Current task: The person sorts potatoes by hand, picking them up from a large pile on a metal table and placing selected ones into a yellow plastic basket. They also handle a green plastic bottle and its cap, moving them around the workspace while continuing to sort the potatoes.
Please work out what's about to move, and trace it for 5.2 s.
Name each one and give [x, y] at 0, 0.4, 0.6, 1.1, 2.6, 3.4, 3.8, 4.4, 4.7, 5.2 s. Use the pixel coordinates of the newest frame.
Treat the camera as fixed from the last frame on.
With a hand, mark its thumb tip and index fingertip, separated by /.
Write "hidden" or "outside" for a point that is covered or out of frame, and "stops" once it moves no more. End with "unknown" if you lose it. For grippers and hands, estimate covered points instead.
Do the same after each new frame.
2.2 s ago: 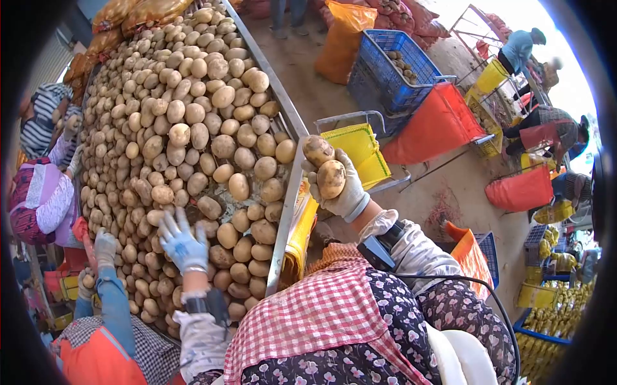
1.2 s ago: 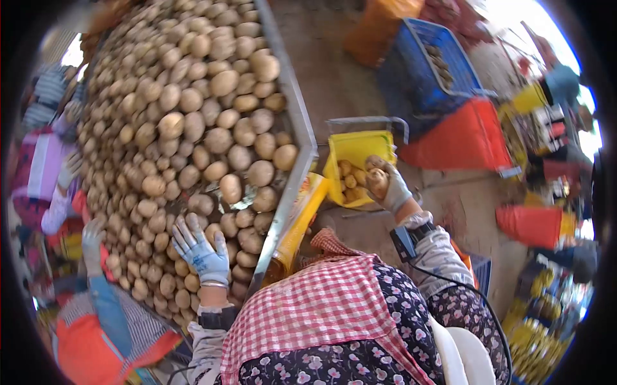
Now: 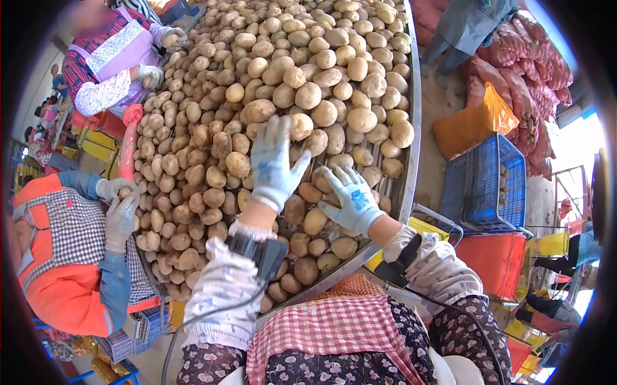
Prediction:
yellowish potato: hidden [359, 168] [380, 162] [370, 155] [446, 235] [424, 244] hidden hidden hidden hidden
large smooth potato: hidden hidden hidden hidden hidden hidden [429, 168] [463, 257] [456, 292] [437, 328]
left hand: [305, 152]/[286, 117] [357, 169]/[351, 132] [334, 123]/[336, 95] [325, 127]/[321, 98] [446, 208]/[454, 187] [390, 123]/[374, 100] [435, 179]/[424, 154] [357, 159]/[351, 132] [357, 196]/[358, 163] unknown
right hand: [325, 201]/[327, 164] [377, 154]/[358, 143] [385, 139]/[377, 137] [369, 130]/[370, 116] [462, 232]/[453, 217] [421, 247]/[421, 237] [457, 220]/[451, 203] [493, 246]/[463, 227] [482, 285]/[466, 267] [472, 325]/[447, 317]

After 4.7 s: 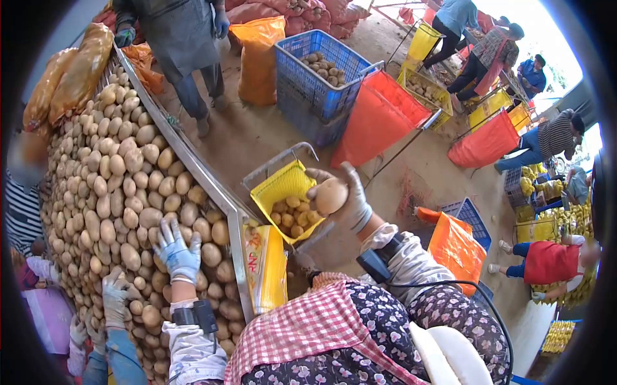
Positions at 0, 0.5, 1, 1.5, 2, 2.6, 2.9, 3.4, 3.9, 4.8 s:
large smooth potato: [331, 196] [357, 235] [303, 214] [206, 272] stops
long potato: hidden hidden hidden hidden hidden [136, 274] [140, 255] [177, 269] hidden hidden
large dusty potato: hidden hidden hidden hidden hidden [145, 228] [139, 228] [152, 247] [146, 269] [158, 278]
right hand: [344, 163]/[309, 173] [384, 196]/[345, 224] [293, 191]/[283, 202] [194, 237]/[174, 219] [153, 225]/[139, 208] [147, 227]/[146, 214] [141, 208]/[132, 231] [153, 228]/[148, 253] [147, 253]/[154, 274] [144, 260]/[155, 280]

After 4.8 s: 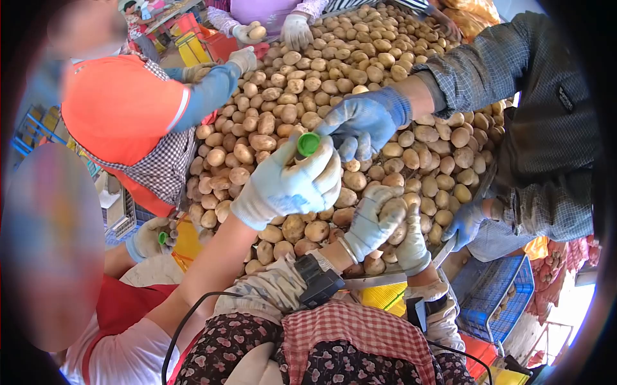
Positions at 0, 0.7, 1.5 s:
large dusty potato: [393, 214] [383, 199] hidden
left hand: [401, 206]/[398, 191] [399, 209]/[379, 175] [418, 221]/[415, 196]
right hand: [416, 203]/[382, 200] [413, 204]/[380, 192] [413, 242]/[409, 223]

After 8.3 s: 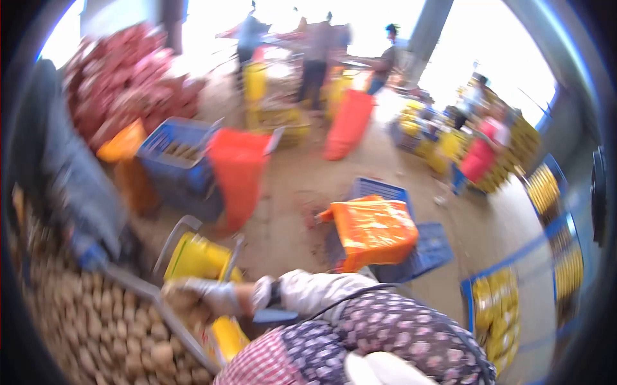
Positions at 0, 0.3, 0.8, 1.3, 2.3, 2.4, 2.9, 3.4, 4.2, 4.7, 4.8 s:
large smooth potato: hidden [162, 358] [162, 358] [162, 358] outside [172, 382] [144, 355] hidden hidden hidden hidden
long potato: hidden [174, 298] [196, 271] hidden hidden hidden hidden hidden hidden hidden hidden
large dusty potato: hidden [168, 276] [187, 259] hidden hidden hidden hidden hidden hidden hidden hidden
rough round potato: hidden hidden hidden hidden [118, 339] [121, 337] [118, 356] hidden hidden hidden hidden

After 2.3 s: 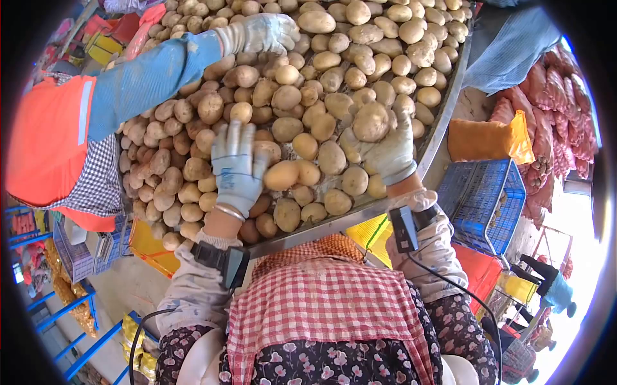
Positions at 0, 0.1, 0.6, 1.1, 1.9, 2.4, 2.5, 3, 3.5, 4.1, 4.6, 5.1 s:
large smooth potato: [281, 175] [291, 171] [338, 147] hidden hidden hidden hidden hidden hidden hidden hidden hidden
rough round potato: [371, 123] [372, 125] [348, 112] hidden hidden hidden hidden hidden hidden hidden hidden hidden
oval brown potato: hidden hidden hidden [369, 158] hidden hidden hidden hidden [349, 183] [394, 184] [363, 176] hidden
green bottle cap: hidden hidden [113, 241] [113, 241] [234, 228] [211, 247] [218, 244] [240, 225] [233, 217] stops
left hand: [273, 157]/[261, 125] [294, 157]/[286, 126] [353, 170]/[335, 136] [259, 222]/[249, 169] [263, 270]/[271, 222] [257, 268]/[262, 230] [258, 267]/[263, 229] [256, 268]/[261, 232] [253, 257]/[258, 214] [298, 191]/[285, 153] [277, 224]/[292, 176] [320, 243]/[331, 186]
right hand: [398, 105]/[364, 98] [397, 110]/[366, 102] [383, 123]/[357, 119] [354, 158]/[361, 131] [259, 231]/[244, 191] [247, 254]/[230, 223] [252, 243]/[235, 218] [255, 243]/[243, 204] [353, 142]/[321, 141] [410, 167]/[387, 168] [368, 143]/[348, 155] [361, 155]/[346, 153]

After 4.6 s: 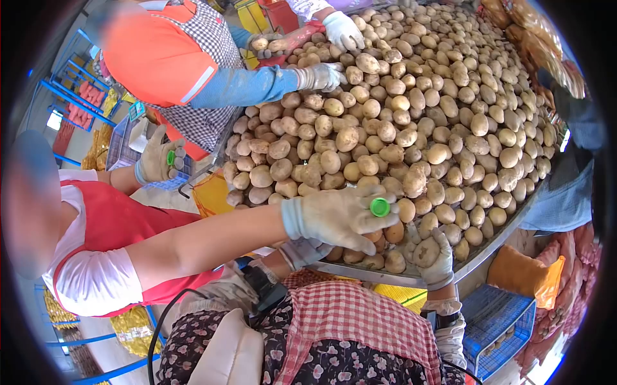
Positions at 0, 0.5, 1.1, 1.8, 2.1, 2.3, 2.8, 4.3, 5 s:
oval brown potato: [426, 252] hidden hidden hidden hidden hidden [400, 221] [394, 228] [384, 255]
green bottle cap: [380, 207] [380, 207] [486, 210] stops
left hand: [370, 248]/[398, 223] [382, 279]/[411, 245] [379, 271]/[406, 228] [325, 223]/[330, 216] [279, 180]/[280, 169] [232, 174]/[227, 158] [322, 212]/[323, 182] [324, 137]/[317, 115] [366, 264]/[375, 228]
right hand: [442, 230]/[425, 231] [440, 234]/[429, 229] [474, 216]/[484, 208] [488, 210]/[500, 206] [487, 209]/[499, 206] [505, 198]/[514, 193] [395, 222]/[392, 201] [404, 218]/[393, 210] [397, 253]/[393, 228]

